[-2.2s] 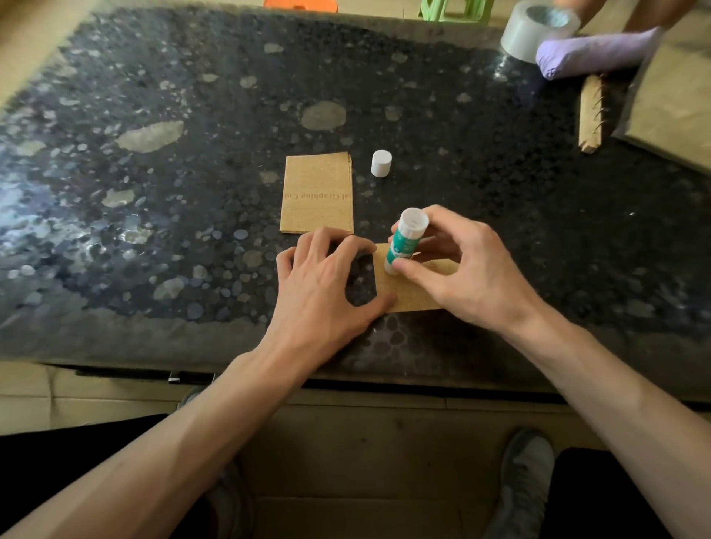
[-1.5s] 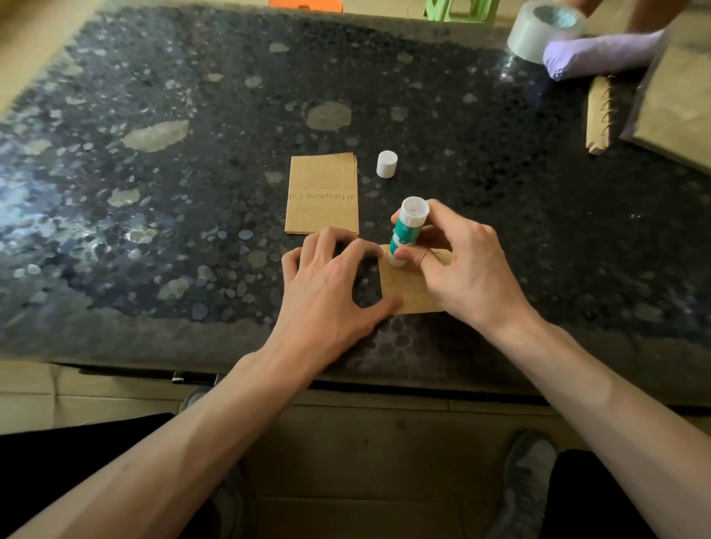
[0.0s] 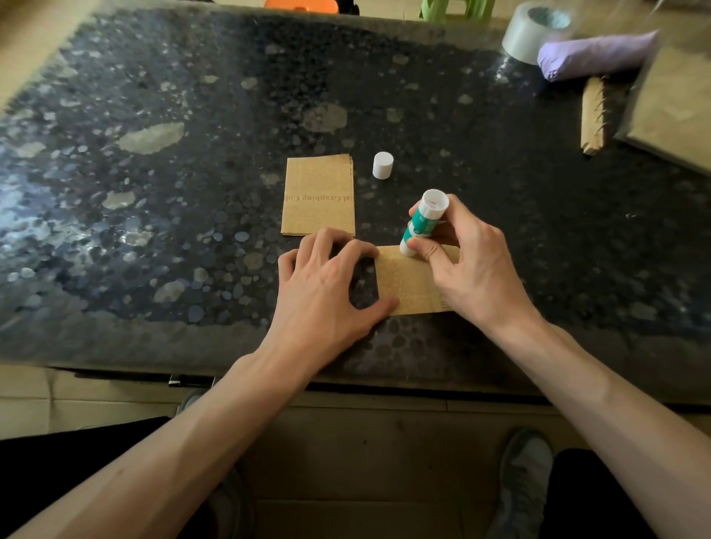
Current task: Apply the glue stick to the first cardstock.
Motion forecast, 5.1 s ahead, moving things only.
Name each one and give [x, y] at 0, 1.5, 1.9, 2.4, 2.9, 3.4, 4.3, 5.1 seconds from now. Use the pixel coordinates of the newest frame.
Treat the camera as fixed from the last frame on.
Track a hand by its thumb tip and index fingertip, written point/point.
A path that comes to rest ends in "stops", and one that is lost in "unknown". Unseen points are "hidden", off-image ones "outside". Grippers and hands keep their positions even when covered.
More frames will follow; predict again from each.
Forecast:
green and white glue stick: [423, 222] [492, 220] [521, 201] [411, 226] [405, 218] [417, 223] [444, 221] [470, 222]
right hand: [410, 240]/[420, 214] [476, 237]/[489, 213] [499, 208]/[514, 179] [394, 243]/[397, 209] [391, 235]/[404, 211] [411, 239]/[416, 214] [432, 239]/[441, 207] [460, 239]/[470, 209]

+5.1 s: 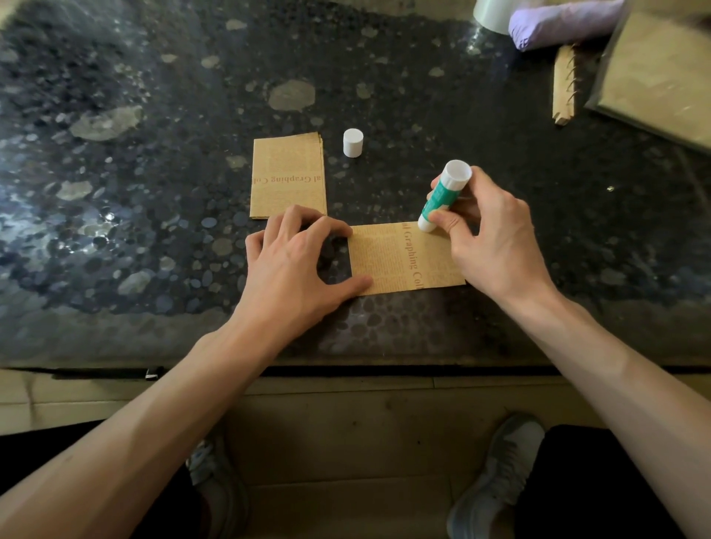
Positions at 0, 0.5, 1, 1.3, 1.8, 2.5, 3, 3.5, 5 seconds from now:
green and white glue stick: [442, 196] [456, 193] [481, 183] [437, 184] [371, 202] [383, 208] [410, 207] [445, 204] [403, 188]
right hand: [433, 213]/[441, 183] [446, 212]/[455, 181] [467, 198]/[477, 172] [430, 193]/[436, 169] [351, 223]/[368, 196] [373, 226]/[386, 206] [404, 225]/[411, 206] [438, 221]/[444, 201] [392, 203]/[400, 173]

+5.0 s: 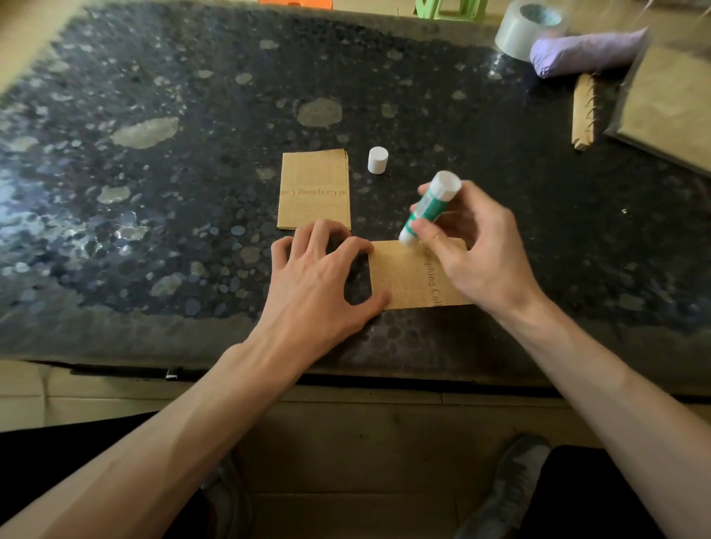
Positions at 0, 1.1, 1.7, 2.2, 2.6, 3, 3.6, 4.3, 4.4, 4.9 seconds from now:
green and white glue stick: [429, 207] [404, 218] [426, 220] [448, 219] [462, 217] [474, 217] [485, 216] [433, 217] [415, 217] [400, 225]
right hand: [417, 220]/[426, 192] [393, 238]/[407, 211] [416, 240]/[425, 212] [435, 240]/[445, 209] [450, 239]/[461, 207] [460, 238]/[472, 209] [474, 235]/[485, 207] [411, 229]/[419, 199] [395, 235]/[405, 194] [389, 242]/[395, 217]

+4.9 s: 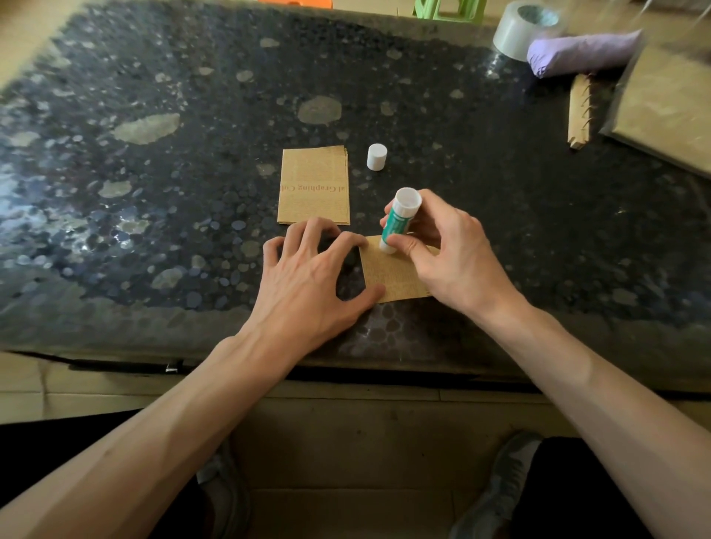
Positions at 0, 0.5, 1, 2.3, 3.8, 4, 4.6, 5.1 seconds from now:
green and white glue stick: [398, 220] [409, 225] [445, 222] [406, 225] [398, 232] [398, 233] [414, 234] [440, 231]
right hand: [387, 236]/[394, 211] [399, 241]/[405, 219] [434, 236]/[444, 214] [392, 241]/[395, 216] [387, 250]/[387, 223] [388, 252]/[387, 226] [398, 255]/[412, 232] [423, 252]/[439, 227]

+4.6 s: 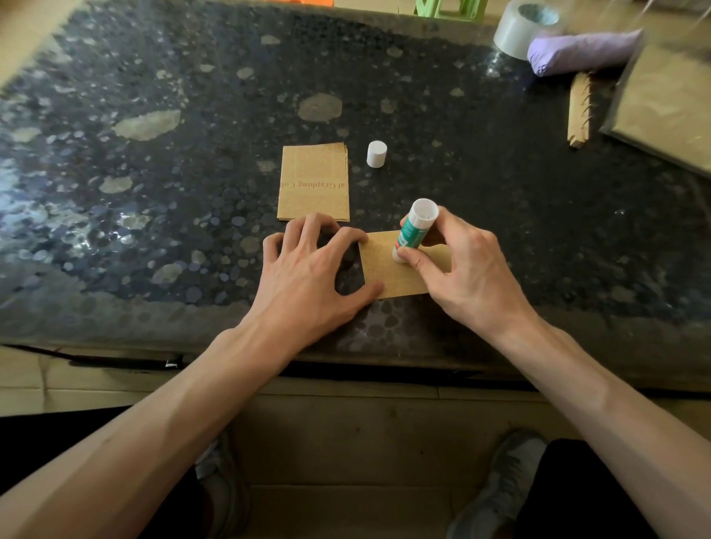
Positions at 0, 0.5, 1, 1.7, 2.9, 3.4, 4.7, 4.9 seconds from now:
green and white glue stick: [413, 230] [440, 227] [459, 226] [474, 224] [393, 219] [392, 223] [392, 248] [392, 253]
left hand: [382, 283]/[363, 234] [382, 284]/[364, 233] [382, 284]/[364, 233] [383, 284]/[365, 233] [390, 279]/[373, 226] [389, 278]/[373, 231] [394, 308]/[374, 233] [393, 307]/[373, 234]
right hand: [398, 251]/[411, 228] [423, 248]/[438, 224] [441, 247]/[457, 225] [457, 244]/[474, 222] [383, 235]/[384, 211] [369, 243]/[394, 216] [381, 267]/[382, 243] [380, 276]/[381, 247]

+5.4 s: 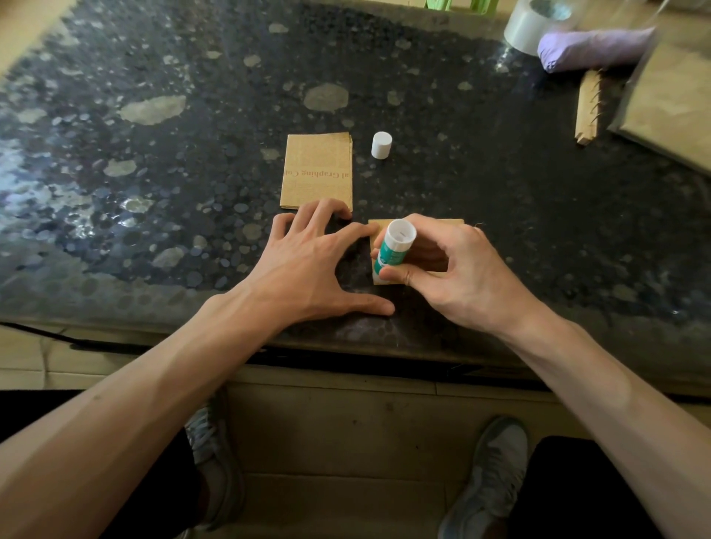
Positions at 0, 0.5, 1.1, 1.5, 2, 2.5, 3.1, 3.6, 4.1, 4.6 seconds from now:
green and white glue stick: [393, 249] [419, 211] [391, 215] [389, 226] [390, 242] [390, 252] [402, 211] [397, 209] [400, 218] [403, 229]
right hand: [382, 271]/[381, 247] [403, 227]/[406, 206] [371, 231]/[383, 204] [380, 241]/[378, 216] [386, 260]/[376, 234] [384, 266]/[376, 244] [390, 223]/[393, 202] [380, 222]/[394, 197] [387, 233]/[390, 209] [387, 249]/[392, 218]

